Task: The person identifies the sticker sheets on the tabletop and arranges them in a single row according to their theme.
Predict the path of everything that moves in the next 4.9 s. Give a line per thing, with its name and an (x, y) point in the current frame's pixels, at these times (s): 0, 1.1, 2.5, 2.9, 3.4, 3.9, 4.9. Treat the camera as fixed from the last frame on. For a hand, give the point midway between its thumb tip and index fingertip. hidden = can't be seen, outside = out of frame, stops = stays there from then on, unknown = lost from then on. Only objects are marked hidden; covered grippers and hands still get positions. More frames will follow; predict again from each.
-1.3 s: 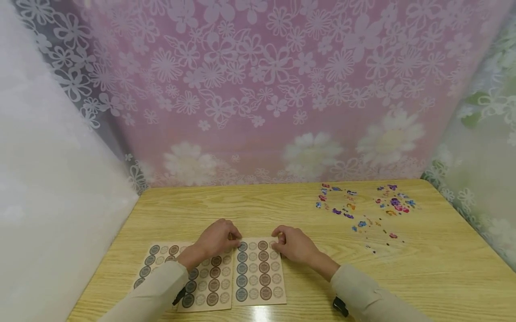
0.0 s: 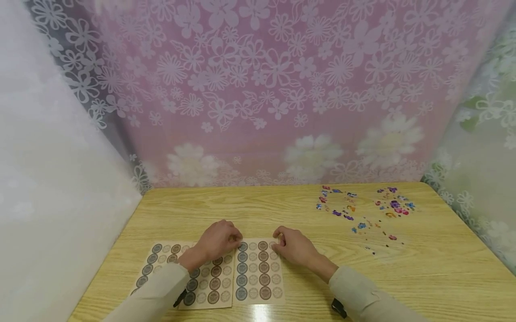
left hand: (248, 240) (254, 232) (309, 231) (326, 228) (341, 229) (350, 230) (358, 236)
right hand: (278, 241) (288, 236) (373, 225) (379, 223) (379, 222) (378, 221) (375, 220)

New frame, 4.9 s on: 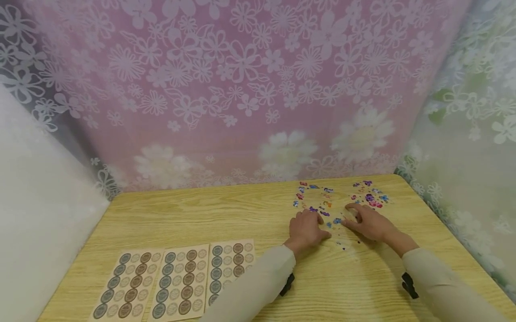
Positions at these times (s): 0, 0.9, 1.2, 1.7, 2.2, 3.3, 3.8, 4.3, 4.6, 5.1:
clear sheet with a few small stickers: (350, 232) (349, 233) (350, 234) (347, 236) (329, 236) (283, 267) stops
left hand: (333, 229) (332, 228) (332, 228) (331, 226) (315, 218) (269, 241) stops
right hand: (349, 213) (351, 214) (352, 215) (355, 214) (342, 214) (296, 238) (294, 239) stops

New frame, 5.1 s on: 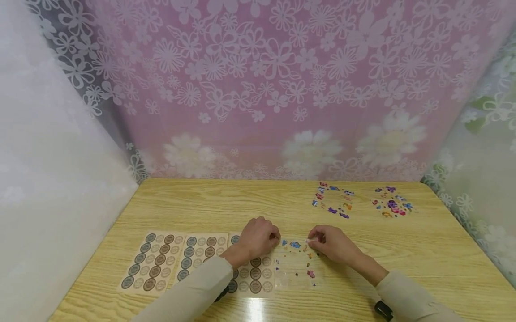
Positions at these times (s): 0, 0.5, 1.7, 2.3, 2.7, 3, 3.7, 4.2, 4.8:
left hand: (285, 238) (285, 238) (307, 204) (316, 200) (318, 193) stops
right hand: (313, 240) (315, 242) (349, 203) (350, 199) (350, 193) (348, 192) (342, 196) (348, 196) (346, 199)

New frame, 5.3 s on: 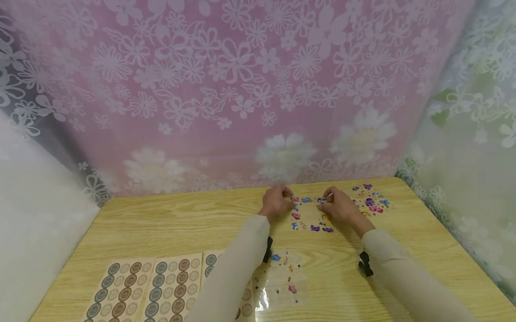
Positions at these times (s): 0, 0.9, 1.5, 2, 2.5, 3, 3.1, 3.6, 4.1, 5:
clear sheet with pony stickers around its edges: (312, 214) (321, 220) (333, 250) (334, 266) stops
left hand: (299, 200) (307, 201) (312, 228) (313, 244) stops
right hand: (326, 201) (334, 199) (341, 224) (340, 239) (339, 243) stops

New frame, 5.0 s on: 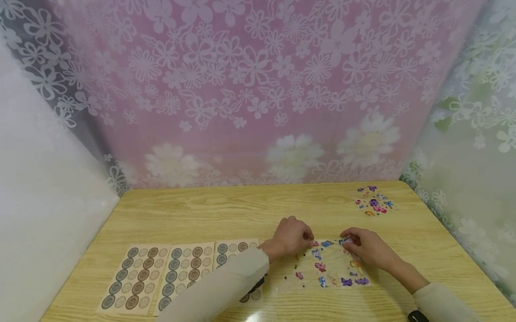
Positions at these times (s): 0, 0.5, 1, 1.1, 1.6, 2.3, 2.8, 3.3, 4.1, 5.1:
clear sheet with densely clustered pony stickers: (374, 201) (374, 201) (374, 201) (374, 201) (374, 201) (374, 201) (374, 201) (374, 201) (374, 200) (340, 209)
left hand: (318, 241) (318, 240) (317, 237) (317, 238) (316, 242) (320, 230) (325, 217) (335, 213) (349, 214) (323, 213)
right hand: (346, 240) (345, 241) (348, 243) (348, 243) (347, 244) (350, 237) (366, 218) (378, 208) (376, 202) (344, 213)

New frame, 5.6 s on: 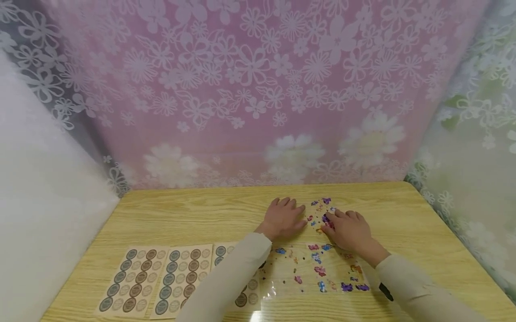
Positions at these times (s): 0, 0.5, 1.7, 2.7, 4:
left hand: (311, 213) (304, 204) (308, 209) (307, 207) (318, 192)
right hand: (329, 220) (337, 202) (329, 201) (334, 200) (345, 192)

